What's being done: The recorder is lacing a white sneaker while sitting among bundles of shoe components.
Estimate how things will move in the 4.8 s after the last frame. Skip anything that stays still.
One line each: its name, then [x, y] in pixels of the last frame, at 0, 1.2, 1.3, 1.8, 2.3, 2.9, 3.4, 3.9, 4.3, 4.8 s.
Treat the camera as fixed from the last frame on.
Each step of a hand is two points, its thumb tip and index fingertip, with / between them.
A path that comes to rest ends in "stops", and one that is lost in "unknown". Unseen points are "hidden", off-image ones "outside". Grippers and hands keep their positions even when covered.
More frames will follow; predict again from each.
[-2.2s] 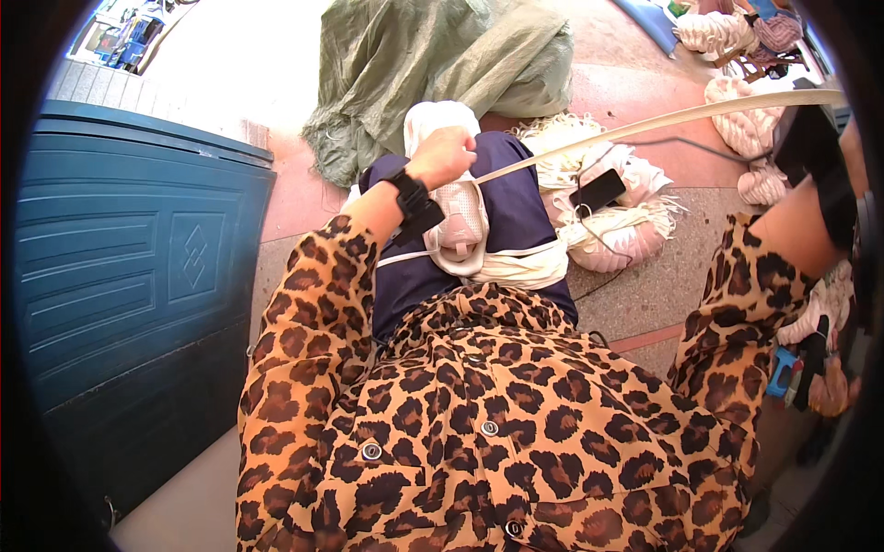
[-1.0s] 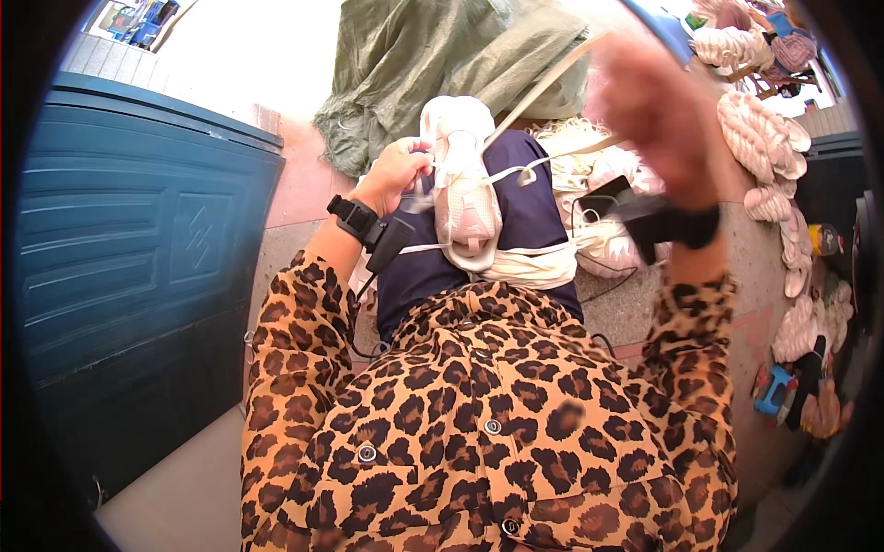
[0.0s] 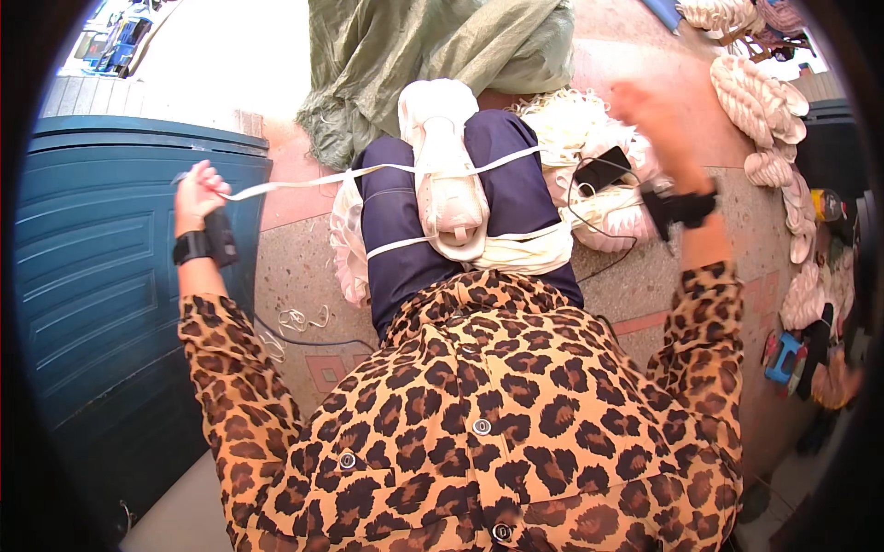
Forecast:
white sneaker upper stack: [447, 177] [448, 178] [448, 178] [448, 172] [449, 165] [442, 163] [448, 169] [448, 160] stops
flat white shoelace: [414, 170] [444, 173] [444, 173] [448, 174] [465, 169] [448, 175] [423, 171] [453, 174] [449, 173] [467, 173]
left hand: [204, 152]/[208, 162] [417, 193]/[413, 196] [419, 193]/[414, 196] [434, 200]/[418, 198] [435, 199]/[434, 197] [450, 182]/[448, 178] [434, 197]/[427, 200] [456, 193]/[452, 191] [445, 189]/[439, 189] [457, 191]/[453, 186]
right hand: [623, 100]/[611, 104] [486, 173]/[487, 173] [485, 173]/[486, 174] [473, 187]/[489, 181] [483, 182]/[487, 181] [477, 181]/[479, 180] [463, 158]/[464, 161] [468, 184]/[464, 172] [461, 180]/[458, 167] [482, 154]/[476, 156]

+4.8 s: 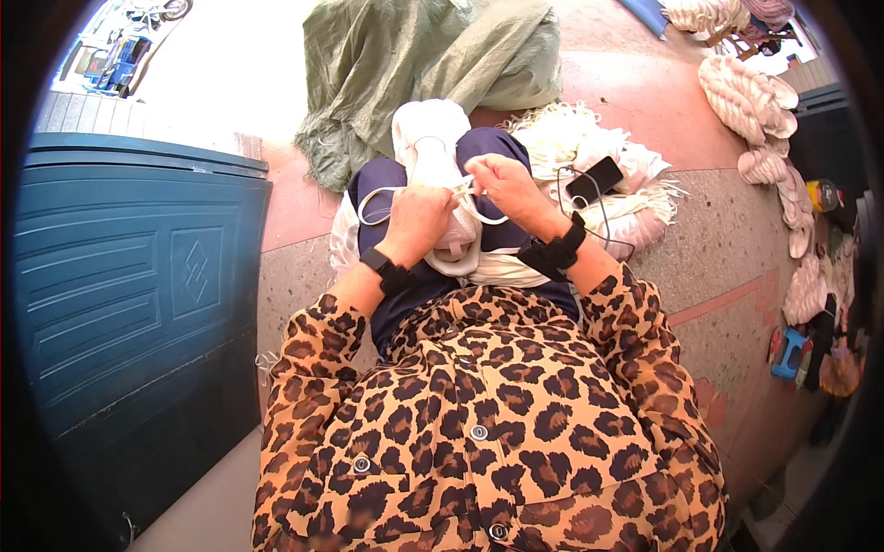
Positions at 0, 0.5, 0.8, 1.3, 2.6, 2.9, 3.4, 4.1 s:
flat white shoelace: [460, 190] [439, 202] [439, 202] [438, 196] [440, 203] [414, 209] [401, 218] [448, 196]
left hand: [451, 209]/[447, 204] [438, 233]/[444, 222] [434, 232]/[442, 221] [437, 231]/[447, 220] [248, 202]/[253, 194] [248, 201]/[253, 187] [162, 277]/[162, 261] [435, 195]/[433, 188]
right hand: [473, 172]/[468, 174] [461, 202]/[463, 202] [462, 203]/[461, 202] [454, 206]/[449, 195] [565, 185]/[569, 175] [476, 170]/[474, 168] [471, 192]/[468, 188] [474, 190]/[465, 180]

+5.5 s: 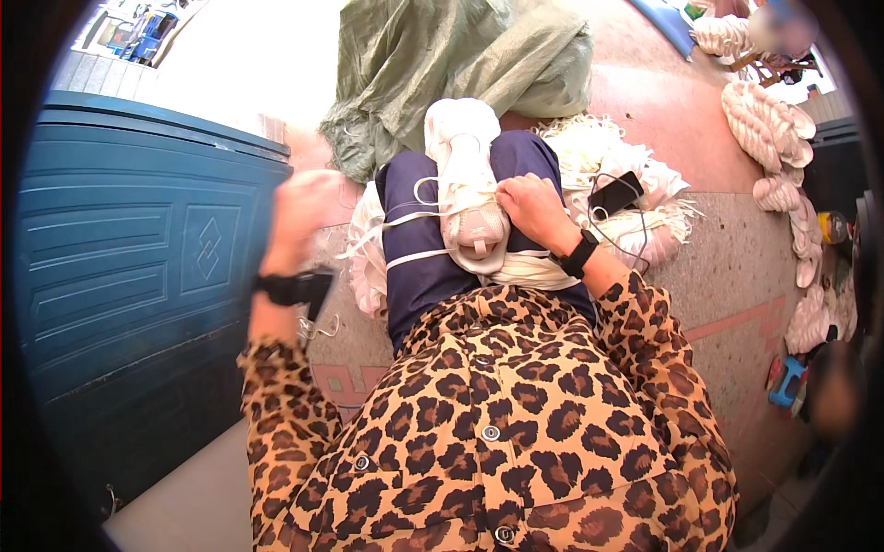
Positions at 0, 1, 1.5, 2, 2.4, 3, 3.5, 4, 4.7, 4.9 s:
white sneaker upper stack: [467, 188] [468, 191] [468, 191] [468, 191] [468, 191] [469, 191] [468, 189] [464, 169] [468, 190] [469, 192]
flat white shoelace: [439, 208] [487, 207] [468, 201] [472, 210] [470, 208] [471, 206] [468, 207] [499, 195] [522, 183] [522, 180]
left hand: [333, 183]/[336, 176] [391, 172]/[396, 177] [207, 159]/[217, 155] [435, 224]/[434, 225] [435, 216]/[432, 218] [447, 214]/[440, 217] [446, 231]/[440, 230] [483, 211]/[482, 203] [505, 183]/[502, 164] [509, 183]/[505, 158]
right hand: [501, 196]/[503, 195] [732, 208]/[720, 183] [745, 174]/[740, 160] [519, 217]/[518, 217] [514, 205]/[511, 205] [508, 206]/[505, 203] [505, 212]/[502, 207] [510, 202]/[512, 199] [494, 234]/[492, 225] [490, 254]/[484, 243]

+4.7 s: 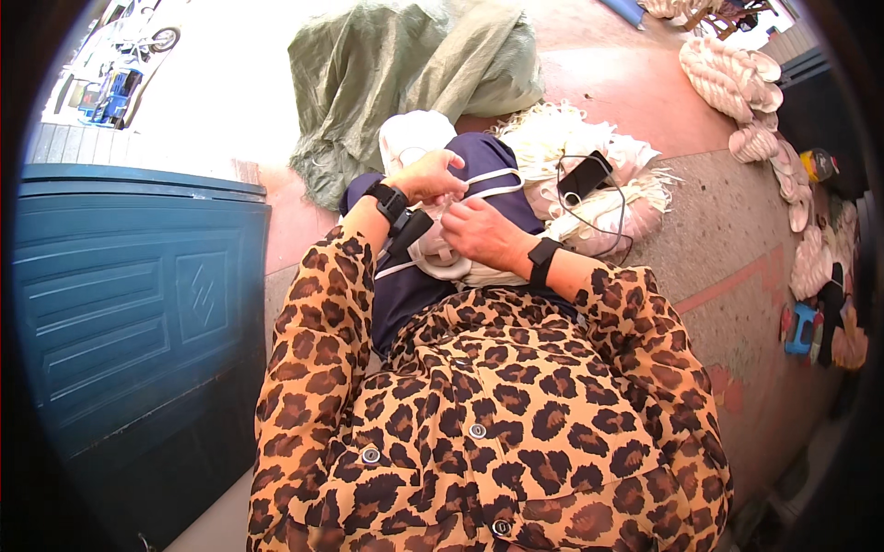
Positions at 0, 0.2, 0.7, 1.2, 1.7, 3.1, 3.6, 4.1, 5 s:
flat white shoelace: [481, 184] [475, 182] [469, 195] [459, 202] [460, 204] [439, 210] [441, 212] [428, 217] [438, 207]
left hand: [465, 187]/[461, 169] [468, 186]/[462, 163] [406, 204]/[406, 192] [400, 226]/[400, 221] [399, 227]/[397, 229] [301, 178]/[306, 189] [406, 241]/[412, 245] [399, 240]/[398, 241] [421, 242]/[419, 239]
right hand: [458, 239]/[456, 231] [448, 259]/[439, 250] [627, 85]/[618, 72] [439, 232]/[430, 240] [425, 233]/[428, 231] [509, 158]/[505, 154] [485, 210]/[487, 213] [474, 215]/[474, 215] [470, 222]/[468, 214]

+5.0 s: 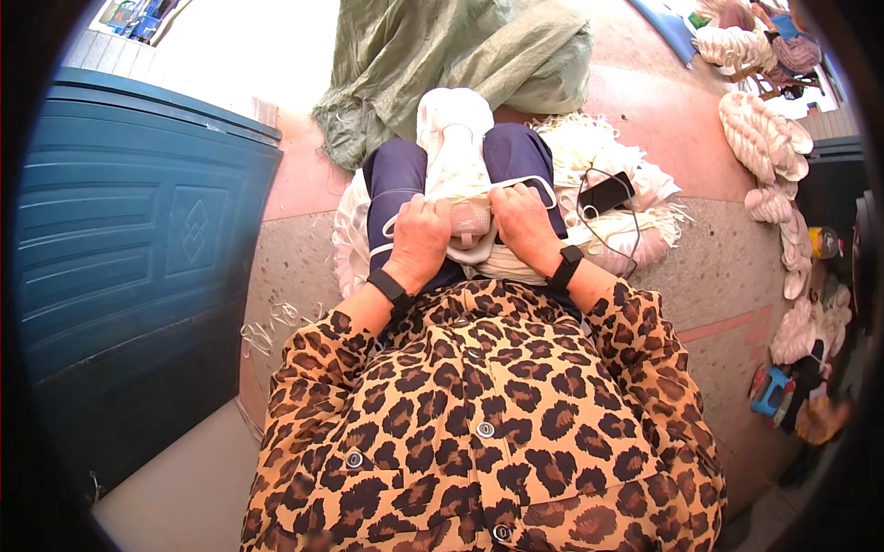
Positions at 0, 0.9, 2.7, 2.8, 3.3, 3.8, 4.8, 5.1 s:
white sneaker upper stack: [460, 177] [439, 231] [439, 231] [439, 231] hidden hidden hidden hidden
bundle of white sneaker uppers: hidden hidden [419, 141] [418, 143] [466, 170] [460, 174] [436, 127] [436, 127]
left hand: [443, 222]/[442, 218] [374, 180]/[372, 178] [369, 201]/[374, 210] [357, 205]/[361, 213] [453, 280]/[461, 244] [432, 266]/[439, 241] [404, 181]/[404, 133] [406, 175]/[405, 133]
right hand: [496, 212]/[495, 204] [527, 141]/[532, 129] [379, 151]/[376, 140] [384, 156]/[379, 144] [510, 183]/[482, 163] [486, 212]/[465, 220] [472, 150]/[465, 152] [472, 144]/[470, 147]

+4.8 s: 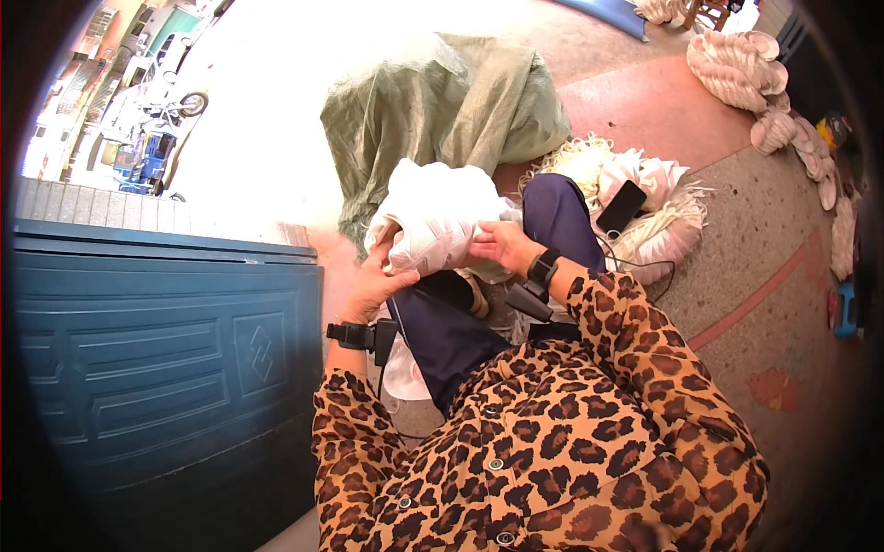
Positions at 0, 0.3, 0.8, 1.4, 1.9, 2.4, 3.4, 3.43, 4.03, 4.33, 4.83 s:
bundle of white sneaker uppers: [439, 218] [438, 218] [299, 220] [374, 217] [318, 226] [458, 240] stops
flat white shoelace: hidden hidden hidden hidden hidden hidden hidden hidden [551, 298] [540, 280] [507, 255]
left hand: [424, 281]/[411, 237] [423, 275]/[412, 236] [329, 282]/[285, 255] [395, 276]/[376, 249] [374, 285]/[332, 262] [497, 310]/[485, 281] [464, 284]/[454, 285] [461, 284]/[452, 285] [544, 303]/[541, 298] [539, 288]/[534, 287] [451, 290]/[456, 291]
right hand: [478, 226]/[474, 229] [476, 222]/[476, 224] [320, 183]/[323, 191] [401, 189]/[393, 188] [369, 204]/[360, 205] [509, 240]/[499, 246] [512, 268]/[511, 261] [515, 267]/[514, 259] [562, 291]/[562, 289] [548, 275]/[549, 276] [566, 213]/[563, 210]

